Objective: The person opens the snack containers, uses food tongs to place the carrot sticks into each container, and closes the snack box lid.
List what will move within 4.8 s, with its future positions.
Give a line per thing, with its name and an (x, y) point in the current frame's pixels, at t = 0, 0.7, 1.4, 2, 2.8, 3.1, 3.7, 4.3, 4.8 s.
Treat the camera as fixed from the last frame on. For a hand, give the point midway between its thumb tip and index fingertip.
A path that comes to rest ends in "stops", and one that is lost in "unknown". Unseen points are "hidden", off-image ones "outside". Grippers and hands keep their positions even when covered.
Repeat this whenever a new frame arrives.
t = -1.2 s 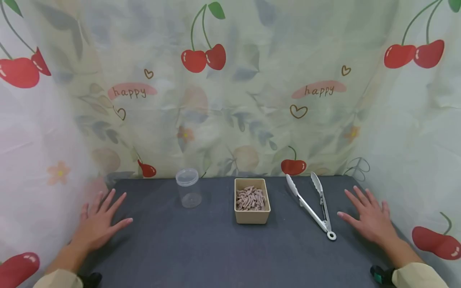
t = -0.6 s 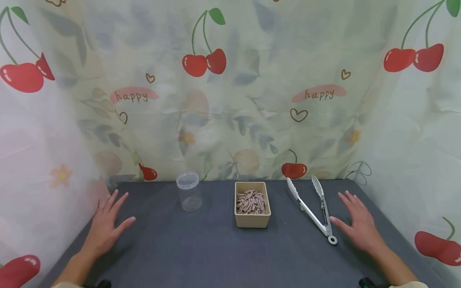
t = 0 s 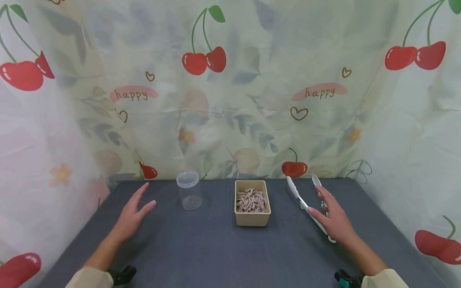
clear plastic jar: (190, 194) (190, 194) (190, 193) (190, 193) (195, 195) (201, 195) (213, 199) (216, 201) (216, 201)
round translucent jar lid: (188, 178) (188, 178) (188, 178) (188, 178) (192, 180) (198, 180) (210, 184) (214, 187) (215, 187)
left hand: (155, 190) (174, 181) (187, 181) (190, 180) (195, 183) (201, 183) (212, 187) (217, 191) (217, 193)
right hand: (308, 194) (279, 197) (266, 198) stops

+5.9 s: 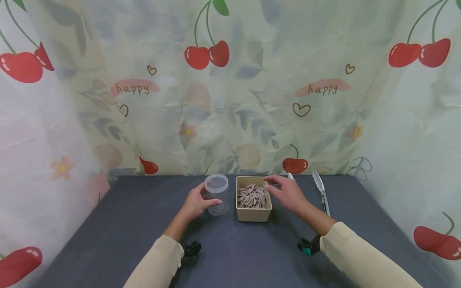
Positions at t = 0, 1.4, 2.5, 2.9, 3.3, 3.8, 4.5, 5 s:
right hand: (263, 182) (224, 185) (217, 189) stops

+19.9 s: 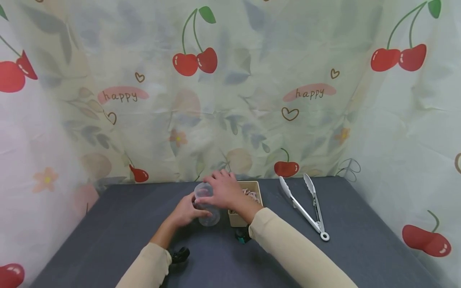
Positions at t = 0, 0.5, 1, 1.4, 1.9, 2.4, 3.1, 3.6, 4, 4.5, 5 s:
round translucent jar lid: (205, 191) (205, 191) (206, 192) (206, 191) (206, 191) (206, 191) (210, 186) (216, 188) (221, 193) (231, 209) (242, 224)
right hand: (201, 190) (203, 192) (204, 192) (206, 191) (205, 191) (205, 191) (209, 187) (216, 190) (221, 196) (230, 211) (240, 225)

